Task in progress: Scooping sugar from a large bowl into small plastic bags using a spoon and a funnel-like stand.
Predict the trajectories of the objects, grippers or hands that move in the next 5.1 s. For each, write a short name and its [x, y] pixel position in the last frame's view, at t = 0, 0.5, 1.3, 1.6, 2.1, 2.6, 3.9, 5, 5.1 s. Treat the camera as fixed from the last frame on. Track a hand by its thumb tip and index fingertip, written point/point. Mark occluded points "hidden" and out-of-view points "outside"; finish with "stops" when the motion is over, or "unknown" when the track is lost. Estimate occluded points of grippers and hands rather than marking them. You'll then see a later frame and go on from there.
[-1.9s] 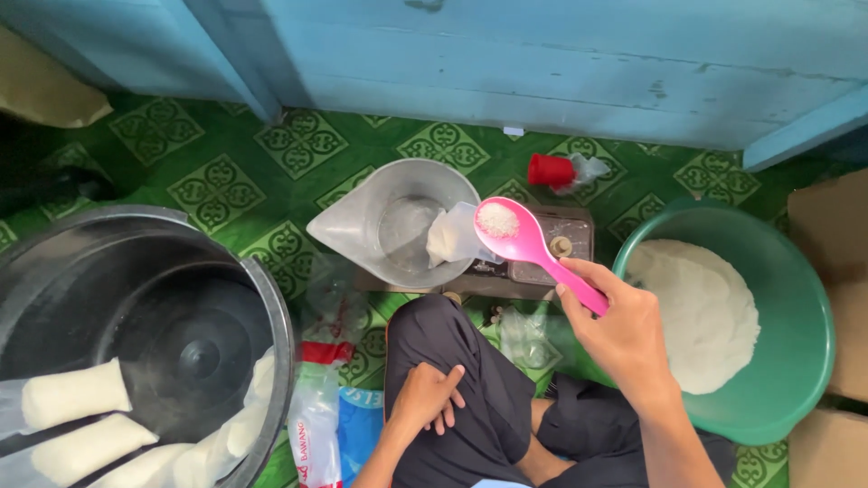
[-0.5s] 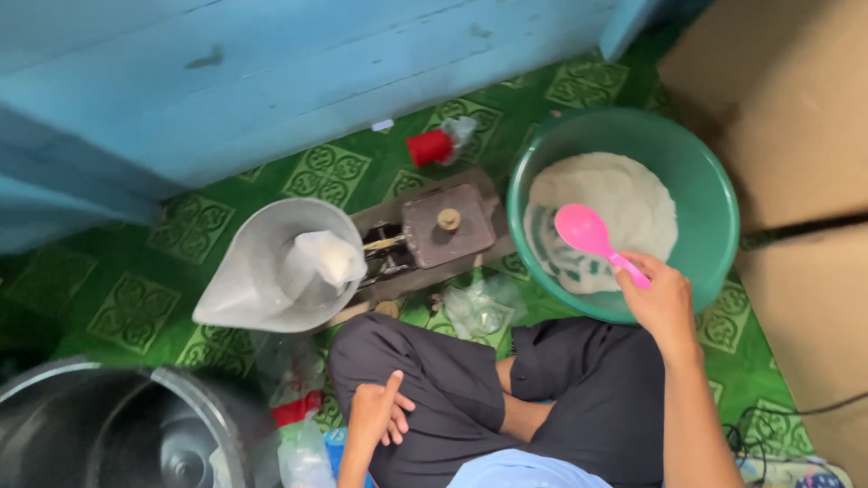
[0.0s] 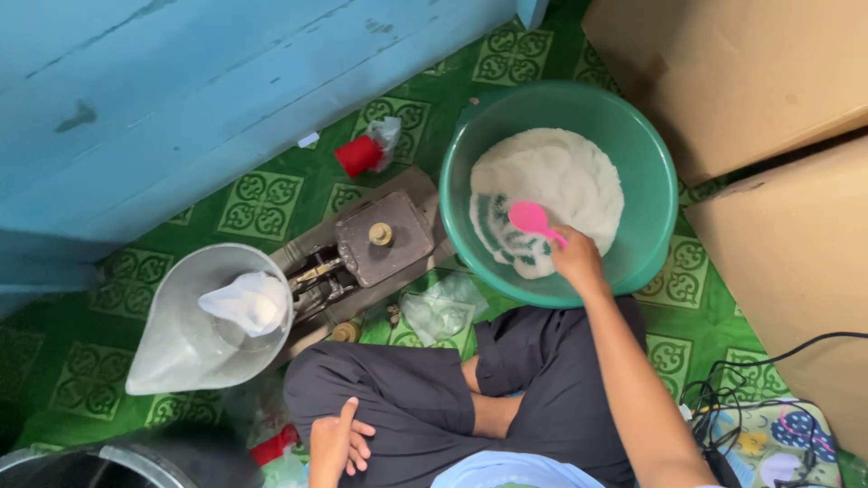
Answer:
pink plastic spoon: [534, 222] [531, 220] [528, 247] [526, 215] [532, 205] [551, 222] [273, 318] [233, 337] [235, 338]
left hand: [355, 397]/[376, 434] [356, 393]/[377, 432] [356, 394]/[375, 431] [355, 400]/[373, 435] [358, 438]/[355, 408] [351, 402]/[369, 436] [338, 417]/[357, 456] stops
right hand: [554, 241]/[551, 229] [552, 241]/[547, 232] [555, 256]/[544, 260] [549, 229]/[545, 227] [553, 232]/[548, 216] [578, 256]/[571, 241] [319, 335]/[314, 314] [279, 341]/[269, 334] [281, 345]/[269, 333]

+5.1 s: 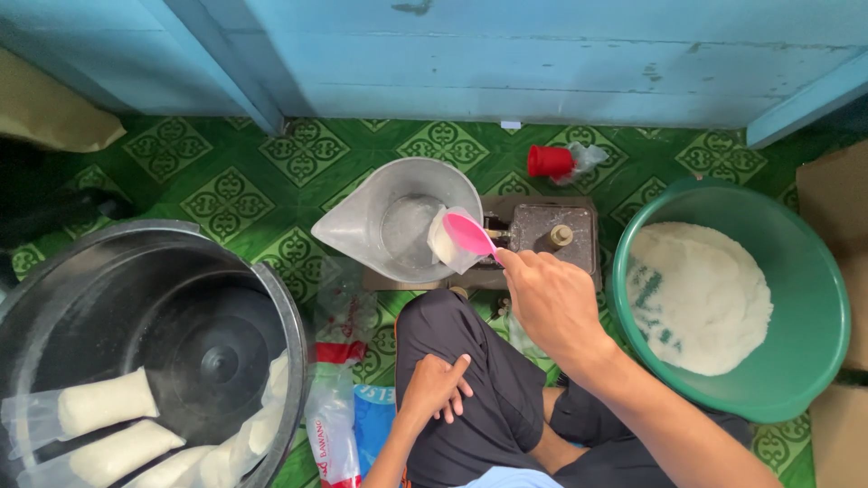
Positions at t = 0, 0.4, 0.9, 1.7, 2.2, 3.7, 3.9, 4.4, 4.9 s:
pink plastic spoon: [473, 239] [511, 249] [669, 268] [644, 288] [684, 276] [563, 291] [532, 273] [502, 254] [519, 259]
left hand: [468, 357]/[471, 399] [470, 356]/[472, 398] [472, 355]/[474, 397] [468, 348]/[474, 392] [462, 350]/[466, 389] [447, 263]/[448, 261] [446, 263]/[444, 262] [447, 258]/[446, 258] [447, 255]/[444, 256]
right hand: [509, 268]/[501, 252] [548, 290]/[542, 265] [697, 313]/[699, 296] [661, 309]/[653, 315] [693, 305]/[687, 299] [605, 325]/[603, 312] [572, 303]/[572, 290] [540, 280]/[540, 264] [560, 285]/[559, 270]

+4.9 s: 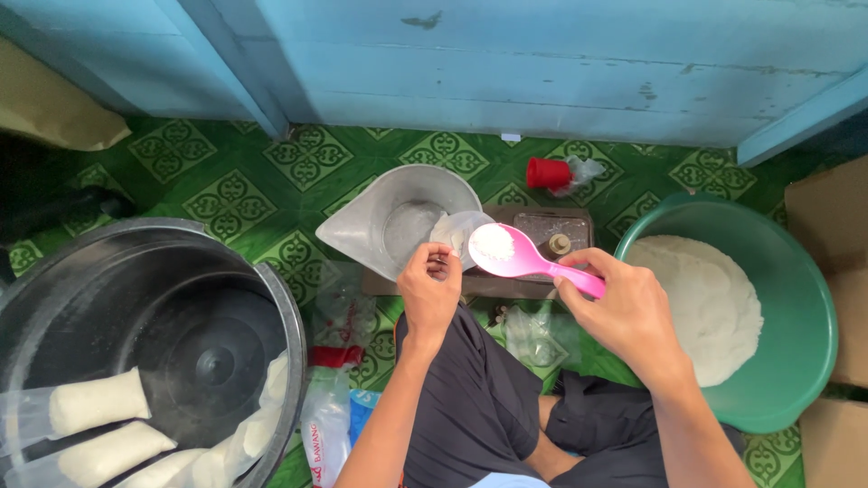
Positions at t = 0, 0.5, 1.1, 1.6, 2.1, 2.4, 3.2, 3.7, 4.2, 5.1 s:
pink plastic spoon: [523, 259] [493, 241] [512, 226] [674, 289] [681, 354] [660, 353] [650, 288] [690, 295] [727, 324] [691, 297]
left hand: [452, 256]/[449, 257] [456, 249]/[455, 247] [455, 227]/[446, 222] [446, 313]/[450, 316] [460, 357]/[437, 325] [462, 354]/[440, 324] [470, 345]/[439, 324] [471, 345]/[439, 323] [467, 344]/[440, 322] [463, 356]/[441, 323]
right hand: [563, 284]/[562, 271] [520, 261]/[521, 251] [542, 258]/[540, 243] [694, 339]/[693, 319] [692, 378]/[692, 374] [679, 370]/[679, 369] [662, 311]/[653, 315] [698, 330]/[691, 324] [731, 368]/[730, 356] [724, 345]/[721, 325]

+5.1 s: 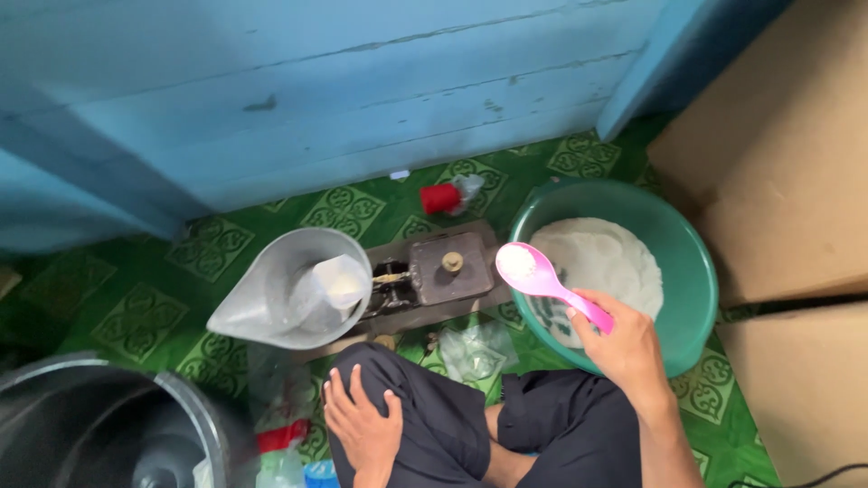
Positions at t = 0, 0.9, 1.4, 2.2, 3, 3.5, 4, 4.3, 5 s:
pink plastic spoon: [541, 279] [351, 284] [331, 280] [347, 279] [586, 311] [552, 310] [544, 275] [546, 270] [593, 271]
right hand: [575, 314]/[573, 295] [380, 288]/[384, 283] [358, 270]/[371, 286] [377, 271]/[385, 274] [606, 328]/[607, 324] [572, 322]/[564, 325] [557, 292]/[548, 292] [557, 289]/[554, 290] [607, 306]/[597, 297]

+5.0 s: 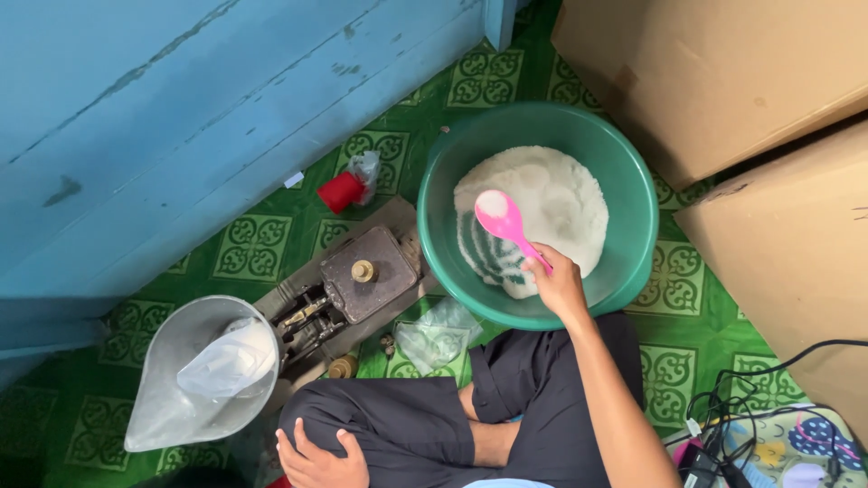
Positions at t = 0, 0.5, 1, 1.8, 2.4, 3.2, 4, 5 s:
pink plastic spoon: [507, 225] [497, 246] [406, 311] [213, 402] [180, 400] [175, 411] [354, 306] [527, 297]
right hand: [532, 259]/[522, 250] [525, 279]/[522, 265] [441, 335]/[442, 311] [229, 404]/[252, 382] [193, 384]/[225, 382] [203, 380]/[243, 401] [392, 317]/[393, 307] [551, 307]/[552, 295]

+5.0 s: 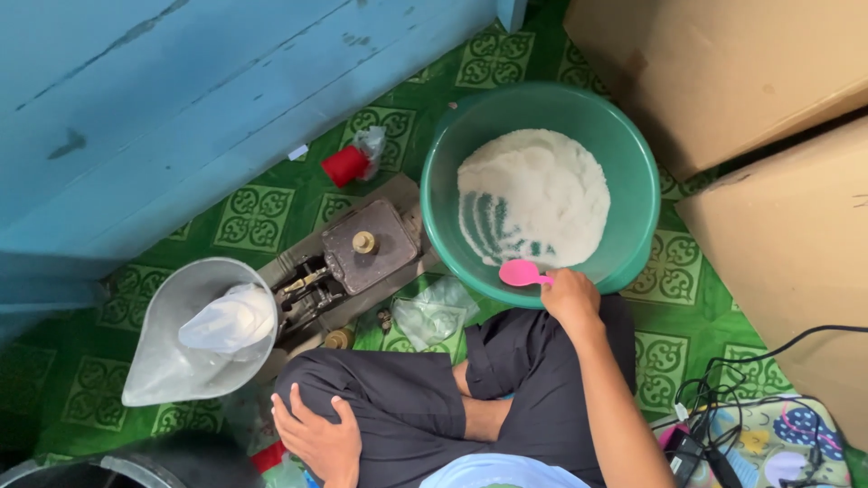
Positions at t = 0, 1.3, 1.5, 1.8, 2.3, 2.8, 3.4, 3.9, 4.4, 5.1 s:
pink plastic spoon: [523, 274] [523, 215] [519, 209] [515, 191] [519, 183] [521, 186] [499, 197] [403, 265] [234, 355] [181, 350]
right hand: [547, 284]/[548, 274] [542, 233]/[544, 226] [539, 232]/[540, 224] [536, 223]/[536, 208] [539, 218]/[540, 204] [541, 220]/[543, 206] [532, 227]/[529, 211] [456, 281]/[441, 262] [268, 355]/[269, 337] [197, 342]/[219, 330]

